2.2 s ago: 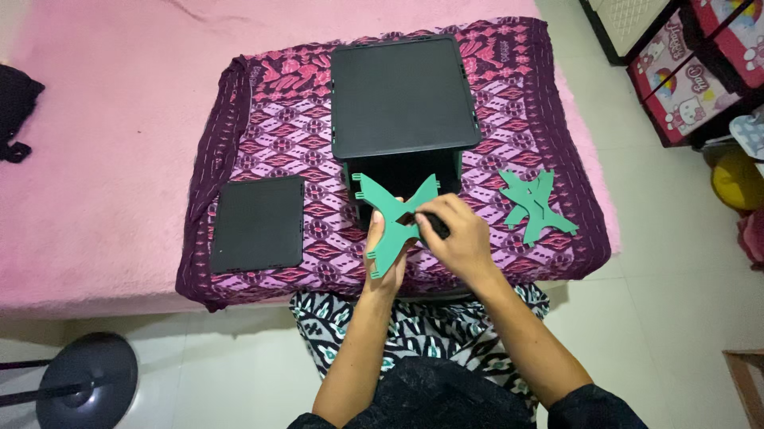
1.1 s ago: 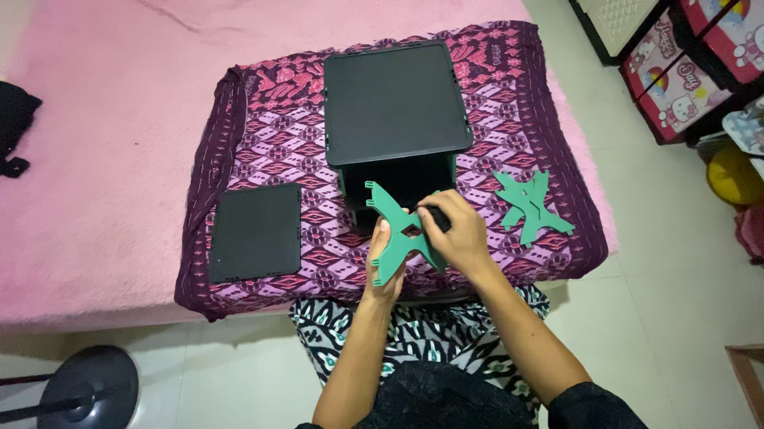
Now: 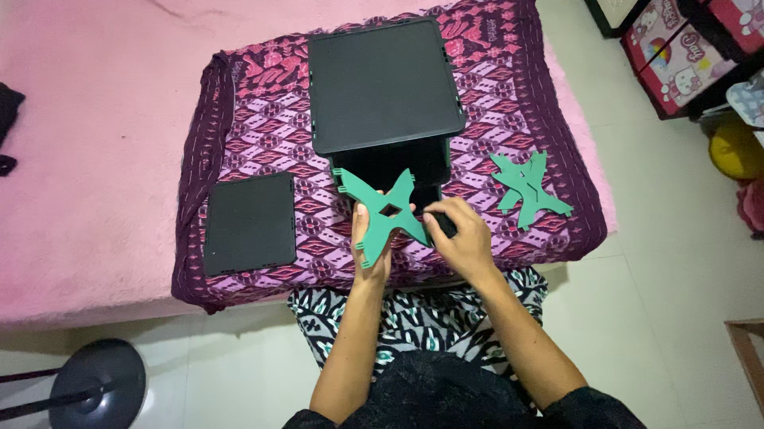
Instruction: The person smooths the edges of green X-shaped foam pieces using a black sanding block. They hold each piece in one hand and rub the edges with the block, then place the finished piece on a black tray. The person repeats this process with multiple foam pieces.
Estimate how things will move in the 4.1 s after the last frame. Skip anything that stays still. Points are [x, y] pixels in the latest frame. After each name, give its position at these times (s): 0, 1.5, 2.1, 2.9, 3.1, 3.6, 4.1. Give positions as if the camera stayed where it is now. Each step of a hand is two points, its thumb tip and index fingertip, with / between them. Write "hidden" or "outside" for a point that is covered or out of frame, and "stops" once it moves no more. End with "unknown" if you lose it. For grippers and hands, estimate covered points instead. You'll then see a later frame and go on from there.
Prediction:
green X-shaped piece: [386, 212] [398, 227] [390, 214] [395, 222] [387, 213] [408, 210] [408, 238]
black sanding block: [443, 223] [430, 200] [403, 250] [446, 204] [408, 250] [430, 233] [455, 250]
left hand: [357, 204]/[379, 188] [374, 216]/[393, 200] [367, 205]/[397, 196] [365, 210]/[394, 201] [360, 206]/[384, 195] [402, 213]/[402, 208] [356, 230]/[422, 211]
right hand: [425, 216]/[428, 207] [412, 189]/[416, 182] [389, 242]/[390, 232] [424, 198]/[427, 189] [387, 258]/[395, 230] [412, 238]/[413, 223] [416, 241]/[418, 248]

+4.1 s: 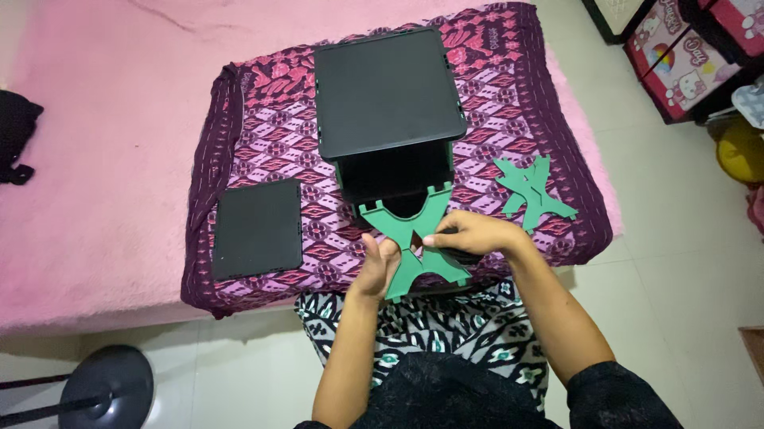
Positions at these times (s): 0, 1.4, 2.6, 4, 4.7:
green X-shaped piece: [413, 242] [385, 235] [397, 230] [393, 215] [397, 217]
black sanding block: [460, 254] [404, 252] [436, 245] [451, 234] [433, 233]
left hand: [361, 234]/[427, 216] [357, 220]/[384, 188] [368, 224]/[390, 194] [362, 205]/[385, 178] [367, 208]/[391, 183]
right hand: [421, 245]/[423, 252] [392, 250]/[393, 241] [422, 239]/[424, 231] [435, 229]/[439, 223] [417, 229]/[419, 221]

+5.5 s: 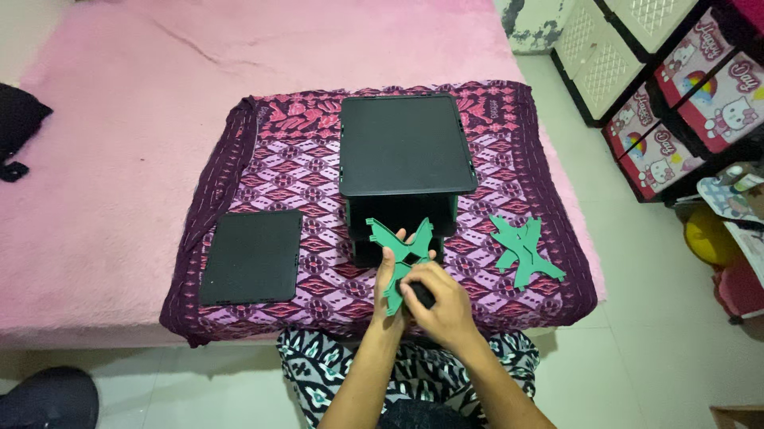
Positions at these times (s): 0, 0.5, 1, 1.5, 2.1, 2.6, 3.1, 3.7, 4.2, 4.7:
green X-shaped piece: [405, 259] [396, 258] [406, 261] [397, 256] [405, 262] [395, 256] [397, 261] [402, 280] stops
black sanding block: [420, 293] [450, 284] [419, 305] [455, 278] [432, 279] [453, 274] [431, 275] [418, 258] [446, 248] [437, 261]
left hand: [381, 243]/[404, 222] [368, 244]/[392, 223] [380, 240]/[402, 222] [370, 240]/[394, 219] [380, 245]/[406, 226] [365, 243]/[389, 220] [368, 248]/[394, 225] [392, 257]/[431, 247] [374, 259]/[403, 240] [383, 263]/[397, 239]
right hand: [404, 287]/[407, 279] [437, 277]/[440, 272] [402, 301]/[404, 292] [441, 270]/[444, 266] [416, 273]/[418, 265] [437, 268]/[440, 263] [414, 268]/[417, 261] [403, 251]/[407, 245] [432, 241]/[435, 237] [423, 260]/[426, 249]

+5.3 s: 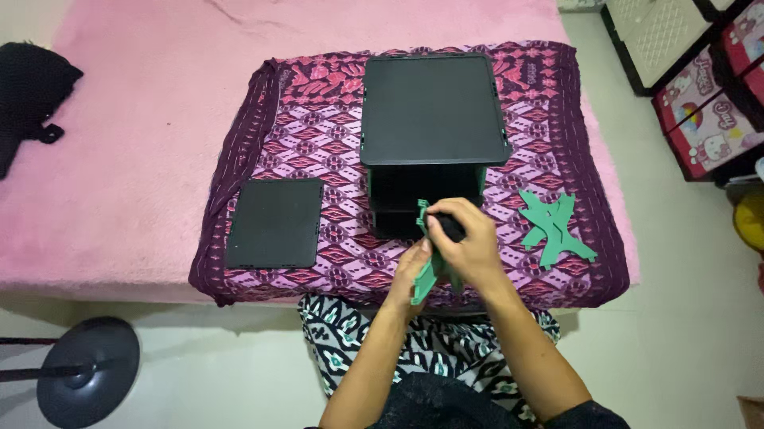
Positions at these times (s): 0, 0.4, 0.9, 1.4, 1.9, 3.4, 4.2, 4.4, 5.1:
green X-shaped piece: [431, 257] [418, 248] [426, 248] [408, 243] [419, 249] [419, 250] [411, 245] [414, 246] [406, 244]
black sanding block: [449, 226] [452, 244] [472, 221] [428, 242] [460, 240] [466, 227] [445, 243] [458, 233] [425, 243]
left hand: [420, 237]/[442, 230] [397, 230]/[420, 214] [407, 231]/[427, 217] [395, 227]/[420, 213] [396, 228]/[421, 213] [399, 232]/[422, 221] [385, 227]/[411, 211] [391, 226]/[418, 212] [393, 226]/[417, 212]
right hand: [433, 224]/[435, 213] [434, 240]/[436, 228] [455, 212]/[458, 204] [413, 238]/[414, 227] [446, 236]/[447, 228] [450, 222]/[452, 215] [431, 240]/[431, 231] [444, 229]/[446, 223] [411, 240]/[412, 230]

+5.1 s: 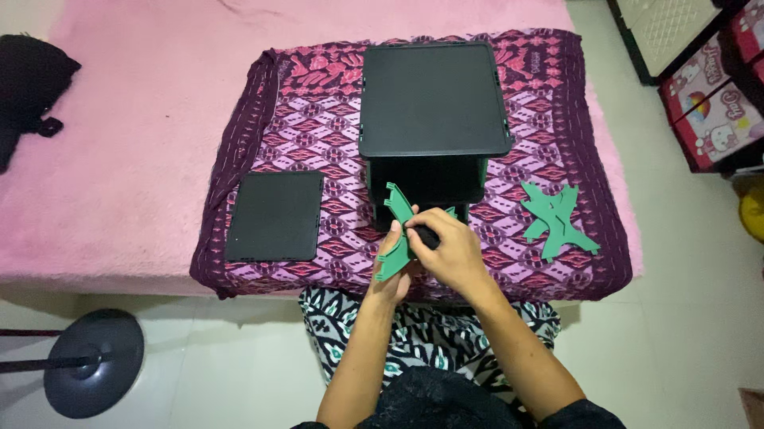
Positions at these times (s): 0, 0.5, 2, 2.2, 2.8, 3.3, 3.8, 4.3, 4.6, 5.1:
green X-shaped piece: [406, 237] [413, 238] [423, 247] [406, 239] [412, 240] [419, 249] [411, 243] [417, 239] [424, 236] [409, 232]
black sanding block: [425, 236] [460, 224] [448, 218] [427, 232] [455, 233] [435, 218] [438, 237] [466, 224] [452, 216] [430, 232]
left hand: [392, 219]/[417, 205] [389, 218]/[415, 203] [413, 216]/[435, 223] [396, 222]/[422, 215] [389, 221]/[412, 205] [406, 224]/[435, 229] [391, 225]/[415, 210] [391, 220]/[415, 205] [406, 214]/[435, 211] [395, 215]/[419, 201]
right hand: [410, 233]/[412, 223] [446, 221]/[448, 214] [432, 212]/[433, 203] [410, 225]/[413, 215] [440, 231]/[442, 222] [419, 215]/[421, 204] [422, 232]/[422, 223] [452, 221]/[454, 214] [437, 211]/[438, 203] [415, 228]/[416, 218]

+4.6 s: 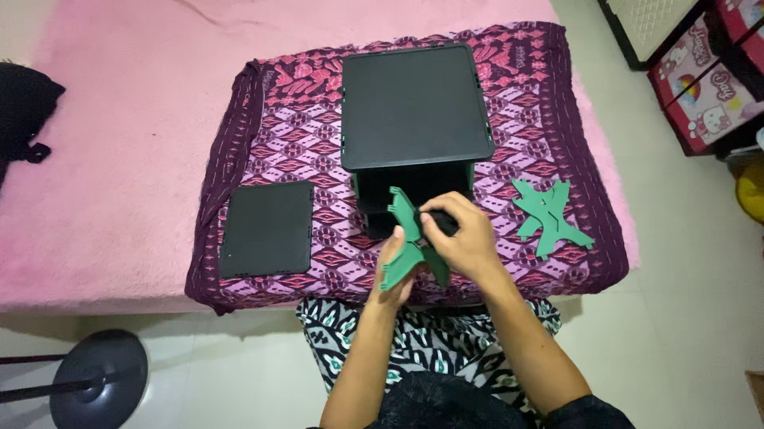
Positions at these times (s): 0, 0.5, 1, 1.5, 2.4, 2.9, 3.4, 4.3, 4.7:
green X-shaped piece: [417, 242] [401, 239] [405, 238] [407, 240] stops
black sanding block: [442, 222] [420, 239] [445, 241] [459, 218] [444, 232] [432, 228] [430, 243] [435, 250] [454, 246]
left hand: [397, 220]/[426, 215] [385, 223]/[410, 206] [375, 223]/[400, 203] [382, 226]/[406, 208] [375, 226]/[400, 206] [387, 222]/[416, 212] [381, 227]/[408, 209] [380, 224]/[409, 208] [374, 225]/[408, 212]
right hand: [426, 217]/[427, 208] [405, 236]/[406, 225] [428, 236]/[428, 227] [439, 209]/[441, 201] [428, 229]/[427, 219] [415, 222]/[417, 213] [414, 240]/[414, 229] [419, 246]/[420, 234] [438, 237]/[439, 226]

